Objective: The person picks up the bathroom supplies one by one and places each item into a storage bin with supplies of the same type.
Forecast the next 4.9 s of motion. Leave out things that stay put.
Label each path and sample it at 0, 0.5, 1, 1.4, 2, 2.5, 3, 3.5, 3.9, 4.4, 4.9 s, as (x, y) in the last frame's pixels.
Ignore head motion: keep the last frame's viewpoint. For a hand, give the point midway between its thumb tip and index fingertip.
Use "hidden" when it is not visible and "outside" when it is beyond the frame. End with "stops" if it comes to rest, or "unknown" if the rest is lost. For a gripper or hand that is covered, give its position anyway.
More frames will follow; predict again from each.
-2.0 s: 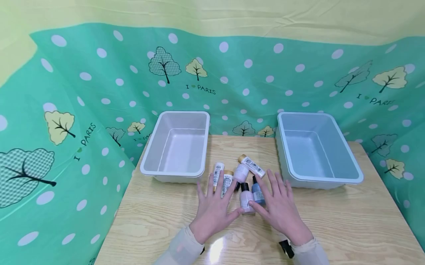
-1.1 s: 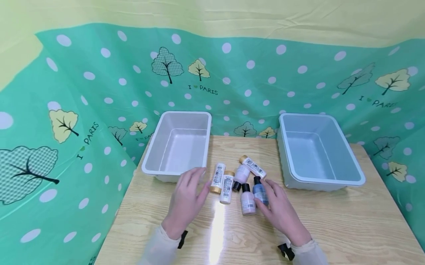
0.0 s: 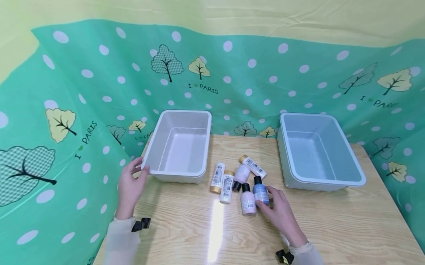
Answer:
blue bottle with black cap: (260, 192) (260, 192) (260, 192) (260, 193) (251, 175) (222, 141) (185, 117) (175, 130) (175, 144) (185, 164) (185, 164)
right hand: (261, 194) (262, 194) (264, 195) (265, 193) (256, 177) (228, 144) (188, 115) (177, 127) (175, 136) (167, 123) (216, 155)

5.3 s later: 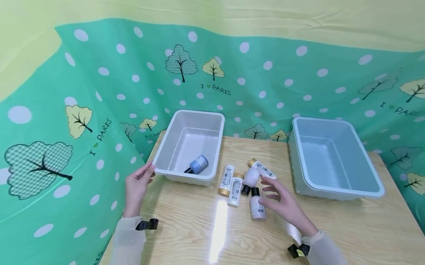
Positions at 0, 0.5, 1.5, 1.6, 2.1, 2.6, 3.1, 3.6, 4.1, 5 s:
pale pink bottle with black cap: (257, 205) (257, 205) (259, 205) (258, 203) (248, 176) (219, 142) (186, 125) (182, 133) (188, 151) (188, 151)
right hand: (258, 189) (260, 200) (258, 200) (258, 198) (249, 171) (220, 137) (187, 119) (185, 129) (186, 135) (223, 136)

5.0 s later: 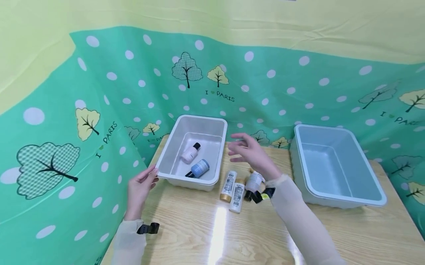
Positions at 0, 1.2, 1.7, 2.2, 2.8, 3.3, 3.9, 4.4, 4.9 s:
lavender bottle with black cap: (253, 184) (253, 184) (253, 185) (252, 183) (252, 184) (251, 181) (251, 176) (248, 165) (234, 143)
right hand: (227, 141) (258, 180) (254, 179) (253, 178) (254, 178) (253, 176) (253, 170) (250, 158) (236, 135)

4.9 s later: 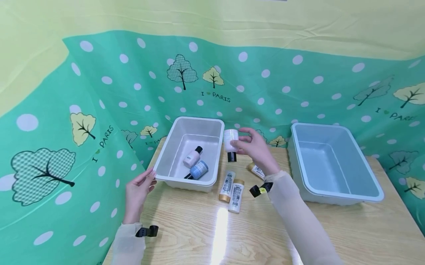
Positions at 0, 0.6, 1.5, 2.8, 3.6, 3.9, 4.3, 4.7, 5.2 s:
lavender bottle with black cap: (231, 144) (200, 126) (189, 144) (184, 156) stops
left hand: (149, 171) (149, 171) (149, 171) (150, 172) (149, 171) (149, 171) (149, 174) (175, 195) (207, 207)
right hand: (233, 136) (200, 118) (187, 140) (197, 124) (246, 152) (259, 173) (266, 181) (275, 189) (283, 197)

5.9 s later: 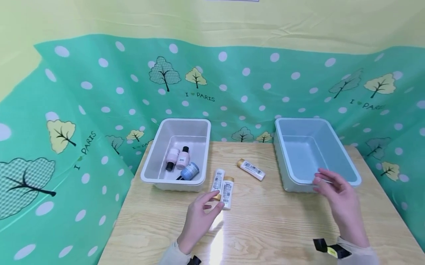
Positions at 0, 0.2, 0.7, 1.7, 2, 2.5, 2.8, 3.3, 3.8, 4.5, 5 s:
white bottle with gold cap: (218, 183) (218, 183) (218, 183) (219, 184) (221, 184) (223, 185) (227, 184) (239, 176) (259, 159) (298, 136) (316, 128)
left hand: (219, 199) (218, 198) (213, 196) (216, 195) (213, 194) (212, 192) (214, 191) (225, 184) (243, 165) (281, 140) (303, 130)
right hand: (317, 175) (334, 172) (360, 171) (356, 173) stops

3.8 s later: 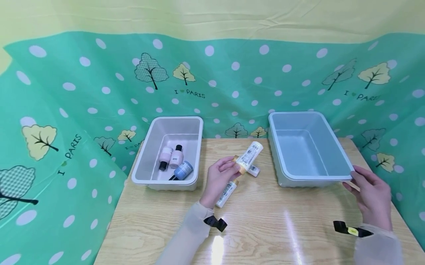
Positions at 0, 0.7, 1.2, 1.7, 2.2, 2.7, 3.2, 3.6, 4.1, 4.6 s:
white bottle with gold cap: (249, 157) (288, 132) (307, 123) (311, 129) (296, 151) stops
left hand: (235, 163) (273, 136) (296, 124) (301, 130) (305, 133) (303, 125) (255, 162) (228, 181) (220, 188) (222, 191)

